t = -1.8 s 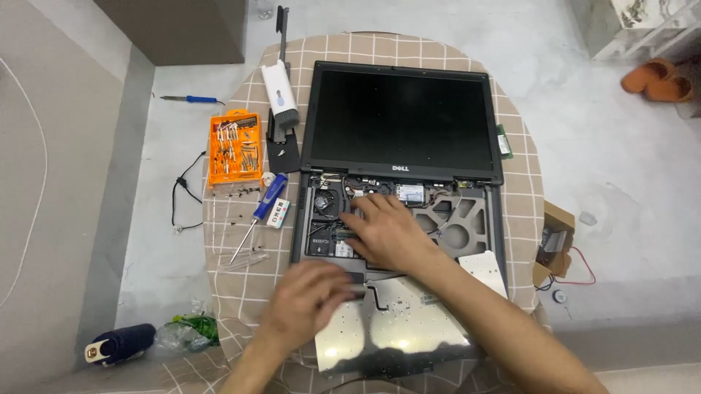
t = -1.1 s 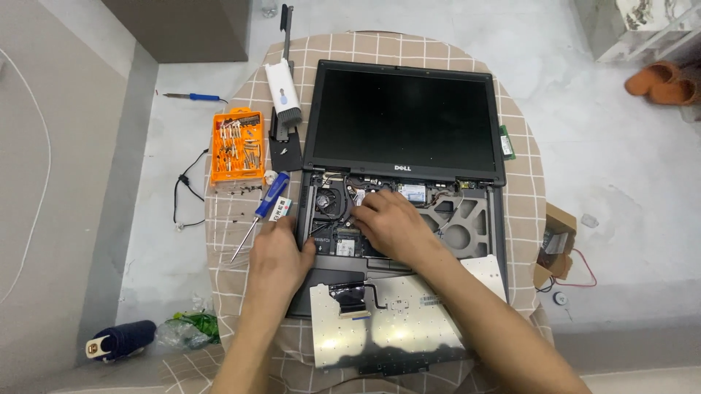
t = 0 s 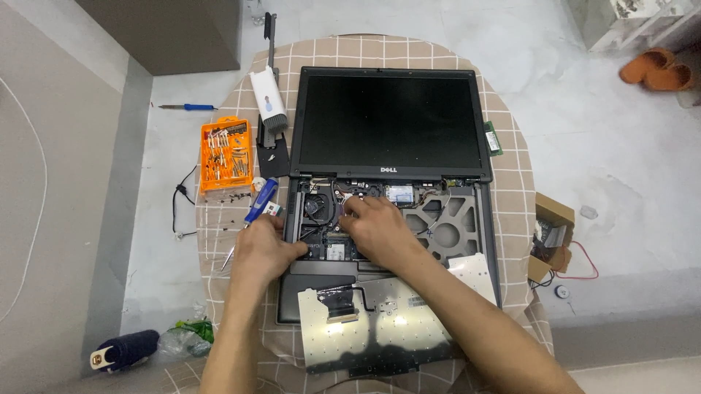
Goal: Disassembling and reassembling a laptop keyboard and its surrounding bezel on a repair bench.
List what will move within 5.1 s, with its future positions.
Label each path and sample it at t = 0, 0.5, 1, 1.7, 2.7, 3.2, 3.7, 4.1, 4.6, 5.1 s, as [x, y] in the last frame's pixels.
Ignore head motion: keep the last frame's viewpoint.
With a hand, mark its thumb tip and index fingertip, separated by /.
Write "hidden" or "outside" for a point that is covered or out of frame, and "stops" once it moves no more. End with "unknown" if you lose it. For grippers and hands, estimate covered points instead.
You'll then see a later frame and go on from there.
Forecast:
Dell laptop screen: [389, 123] [389, 123] [389, 123] [382, 126] [385, 93] [393, 99] [395, 130] [405, 160] [391, 123] [400, 132]
left hand: [303, 252]/[281, 233] [301, 255]/[277, 244] [299, 261]/[277, 247] [292, 192]/[278, 166] [283, 185]/[280, 159] [286, 188]/[279, 162] [292, 186]/[280, 174] [293, 187]/[283, 180] [292, 183]/[264, 160] [311, 245]/[302, 235]
right hand: [345, 220]/[346, 225] [344, 224]/[344, 227] [346, 227]/[343, 227] [469, 179]/[473, 174] [474, 167]/[482, 149] [472, 178]/[482, 155] [480, 180]/[485, 163] [475, 175]/[481, 161] [480, 177]/[487, 158] [481, 177]/[488, 162]

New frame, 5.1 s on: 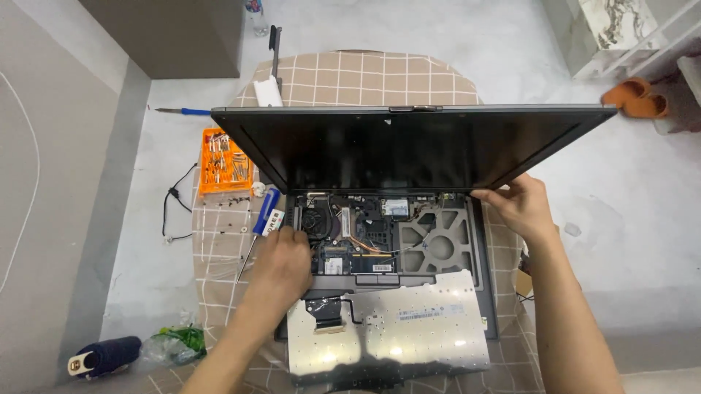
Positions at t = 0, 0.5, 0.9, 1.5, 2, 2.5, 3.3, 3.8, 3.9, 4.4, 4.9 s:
Dell laptop screen: [400, 149] [390, 144] [387, 142] [386, 150] [382, 150] [380, 153] [392, 141] [417, 100] [408, 106] [396, 126] [384, 125]
thin black antenna wires: [315, 242] [319, 241] [322, 233] [329, 215] [328, 206] [329, 214] [297, 172] stops
left hand: [310, 256]/[301, 246] [313, 255]/[314, 242] [306, 234]/[311, 236] [331, 221]/[319, 205] [335, 210]/[330, 215] [326, 230]/[322, 214] [279, 183]/[275, 169] [297, 118]/[296, 110] [302, 117]/[300, 111] [313, 130]/[306, 130] [290, 280]/[277, 274]
right hand: [476, 195]/[483, 182] [481, 196]/[486, 181] [480, 201]/[484, 184] [482, 201]/[487, 186] [476, 202]/[484, 189] [476, 199]/[484, 185] [474, 198]/[483, 184] [467, 199]/[477, 166] [469, 196]/[475, 170] [462, 186]/[467, 180] [324, 294]/[324, 270]

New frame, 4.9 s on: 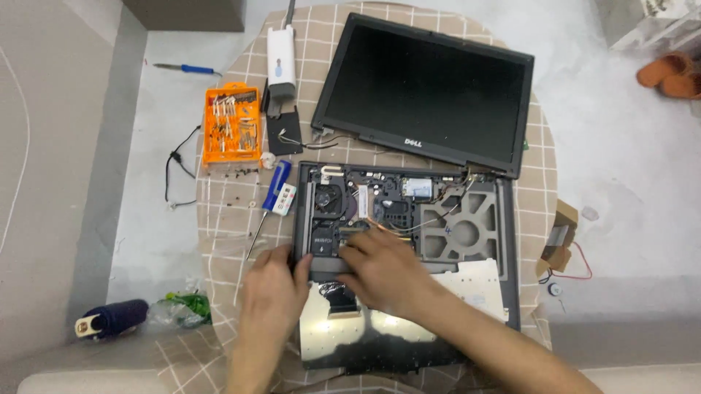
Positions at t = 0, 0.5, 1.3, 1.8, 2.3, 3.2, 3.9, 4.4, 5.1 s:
open laptop base: [405, 246] [410, 250] [406, 246] [450, 231] [462, 231] [442, 245] [393, 249] [392, 252] [404, 253]
left hand: [305, 260]/[291, 253] [286, 258]/[296, 257] [339, 332]/[311, 237] [408, 345]/[392, 248] [407, 324]/[416, 272] [406, 274]/[410, 294] [285, 227]/[273, 195] [291, 233]/[279, 203] [272, 219]/[281, 200]
right hand: [343, 278]/[343, 252] [298, 283]/[326, 262] [364, 302]/[385, 281] [466, 279]/[441, 283] [487, 287]/[464, 298] [475, 275]/[443, 305] [282, 277]/[306, 265] [373, 196]/[379, 179] [313, 167]/[326, 174]

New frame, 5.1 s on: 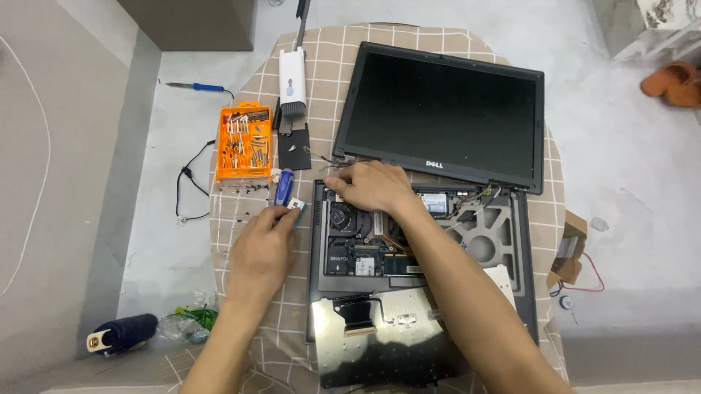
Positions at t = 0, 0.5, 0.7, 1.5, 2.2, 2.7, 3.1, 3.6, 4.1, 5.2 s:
Dell laptop screen: [444, 116] [444, 116] [444, 116] [444, 116] [444, 116] [458, 98] [462, 101] [457, 115] [439, 107] [437, 103]
open laptop base: [421, 263] [414, 264] [411, 263] [405, 262] [419, 268] stops
left hand: [291, 231]/[298, 212] [320, 219]/[316, 203] [320, 201]/[317, 193] [328, 186]/[326, 175] [311, 121]/[314, 113] [347, 143]/[346, 128] [326, 167]/[322, 136] [324, 177]/[319, 167] [317, 179]/[314, 164] [336, 217]/[321, 195]
right hand: [330, 180]/[341, 186] [343, 178]/[337, 173] [385, 192]/[377, 184] [407, 193]/[404, 184] [524, 161]/[544, 167] [523, 184]/[528, 163] [523, 185]/[539, 157] [522, 190]/[536, 166] [520, 200]/[522, 177] [523, 199]/[531, 182]

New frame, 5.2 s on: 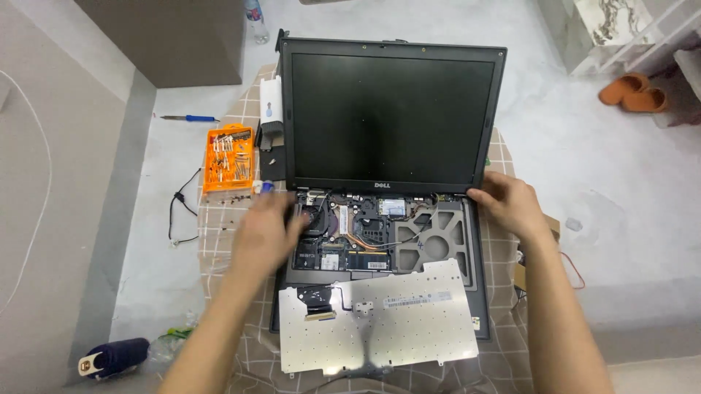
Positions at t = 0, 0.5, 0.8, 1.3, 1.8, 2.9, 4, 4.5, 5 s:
thin black antenna wires: [312, 229] [316, 235] [315, 236] [313, 235] [312, 237] [305, 242] [319, 228] [312, 231] [305, 235]
left hand: [304, 219]/[291, 201] [311, 239]/[313, 236] [305, 241]/[318, 239] [312, 251]/[319, 237] [319, 265]/[309, 240] [295, 251]/[287, 230] [313, 212]/[316, 206] [311, 220]/[311, 217] [297, 234]/[302, 233]
right hand: [471, 196]/[478, 181] [335, 226]/[318, 216] [341, 240]/[324, 220] [343, 264]/[329, 228] [333, 268]/[326, 230] [328, 258]/[324, 232] [328, 272]/[334, 227] [329, 271]/[333, 222] [324, 272]/[314, 220]

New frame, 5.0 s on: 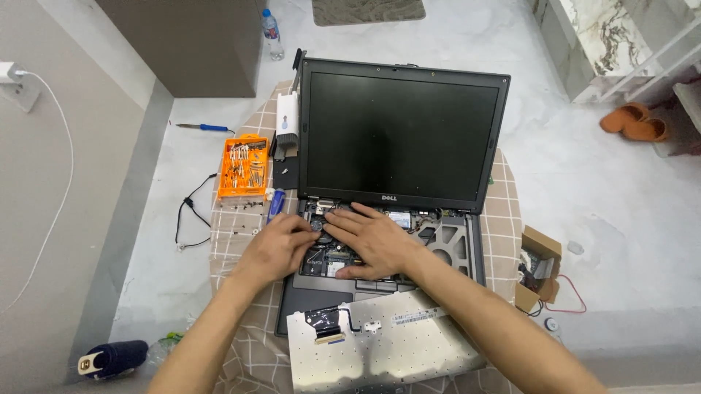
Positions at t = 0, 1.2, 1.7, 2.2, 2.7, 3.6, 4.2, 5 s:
left hand: [309, 241]/[314, 240] [313, 259]/[316, 257] [306, 261]/[302, 246] [307, 259]/[304, 251] [309, 254]/[305, 249] [310, 254]/[307, 249] [308, 255]/[306, 235] [312, 256]/[312, 251]
right hand: [335, 278]/[327, 227] [313, 296]/[316, 238] [314, 309]/[314, 242] [311, 300]/[313, 237] [309, 297]/[316, 232] [327, 282]/[318, 225] [325, 275]/[317, 227] [322, 284]/[320, 236]

